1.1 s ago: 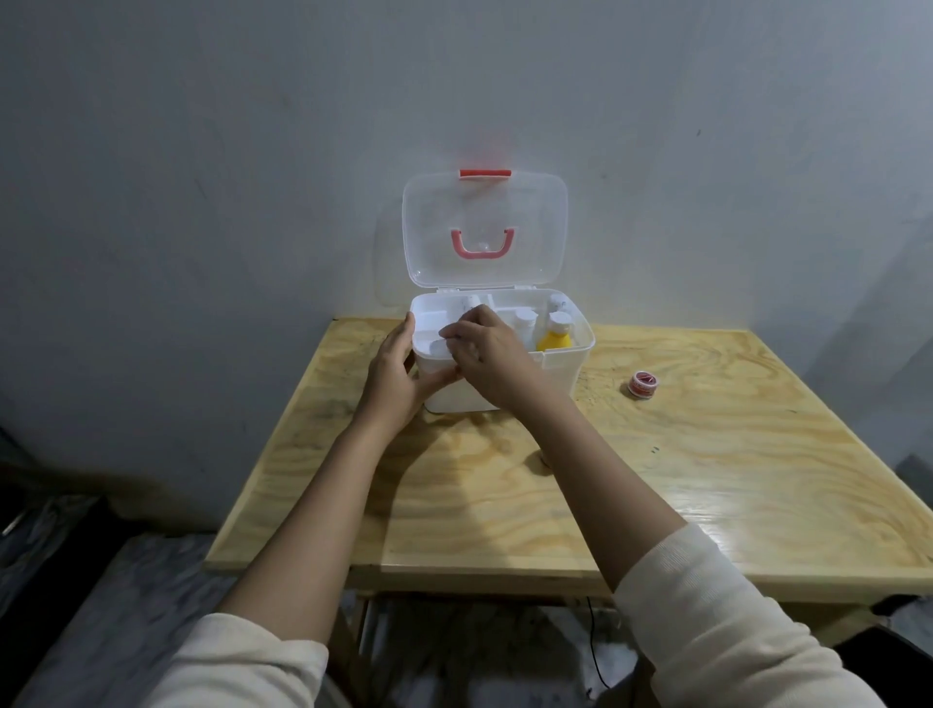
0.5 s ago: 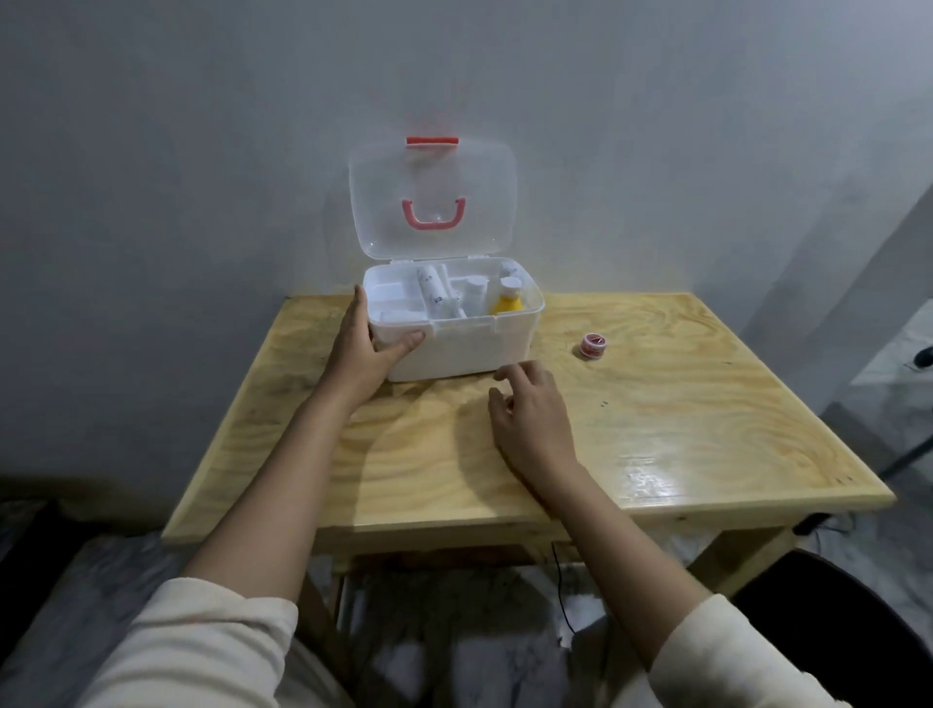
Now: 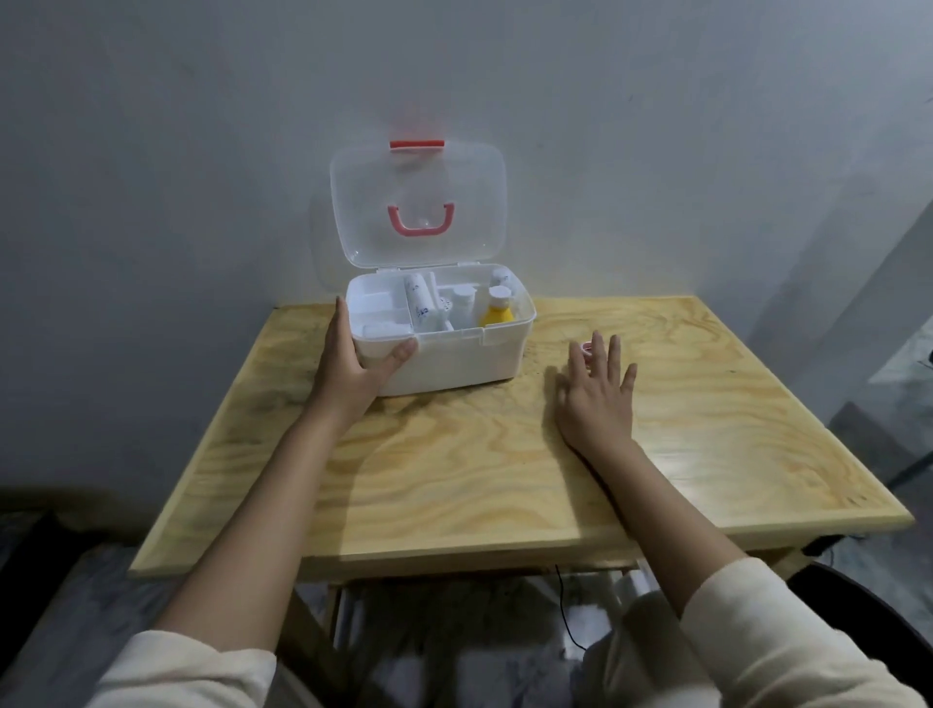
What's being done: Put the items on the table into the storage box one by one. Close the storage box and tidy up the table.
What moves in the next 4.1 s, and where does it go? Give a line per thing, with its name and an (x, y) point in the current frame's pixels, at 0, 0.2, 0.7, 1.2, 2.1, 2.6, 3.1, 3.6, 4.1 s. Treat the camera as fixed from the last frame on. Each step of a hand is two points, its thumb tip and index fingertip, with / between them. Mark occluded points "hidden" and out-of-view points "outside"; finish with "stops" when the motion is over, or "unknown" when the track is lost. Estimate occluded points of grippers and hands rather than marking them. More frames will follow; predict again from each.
red and white tape roll: (588, 350) (585, 334) (579, 292) (573, 251) (376, 299) (384, 293) stops
left hand: (415, 339)/(365, 292) (400, 321)/(354, 286) (411, 325)/(377, 291) (414, 319)/(364, 279) (405, 324)/(370, 288) (406, 329)/(371, 288) (407, 326)/(365, 287) (403, 321)/(373, 285) (400, 319)/(372, 280)
right hand: (565, 372)/(577, 338) (563, 355)/(580, 328) (578, 353)/(568, 339) (561, 246)/(555, 235) (360, 297)/(369, 273) (389, 293)/(383, 280) (380, 296)/(386, 288) (428, 215)/(424, 217) (523, 166)/(504, 184)

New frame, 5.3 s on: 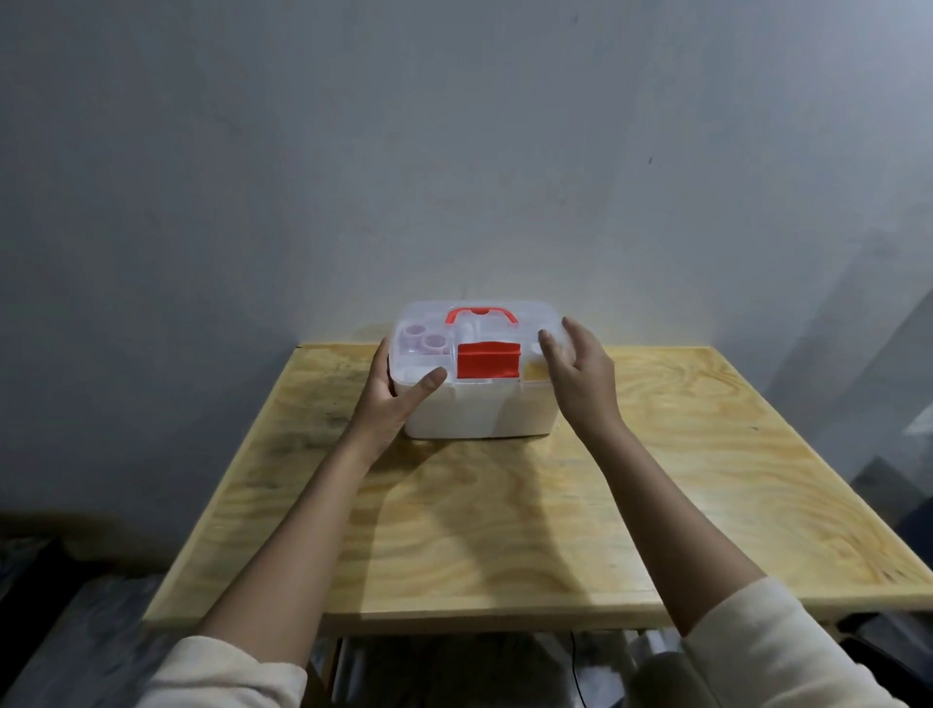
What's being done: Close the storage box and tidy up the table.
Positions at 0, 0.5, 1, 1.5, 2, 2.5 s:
translucent first aid box with red handle and latch: (480, 371) (480, 372) (481, 372) (513, 367) (529, 341) (526, 335)
red and white tape roll: (414, 334) (414, 334) (414, 334) (439, 331) (458, 315) (457, 309)
red and white tape roll: (434, 345) (434, 345) (434, 345) (460, 340) (478, 321) (477, 316)
left hand: (445, 373)/(414, 329) (447, 367)/(419, 328) (450, 369)/(409, 328) (482, 357)/(441, 322) (504, 334)/(453, 300) (488, 333)/(450, 299)
right hand: (544, 328)/(563, 312) (505, 373)/(562, 319) (503, 392)/(560, 322) (539, 380)/(591, 321) (551, 351)/(597, 302) (549, 342)/(599, 296)

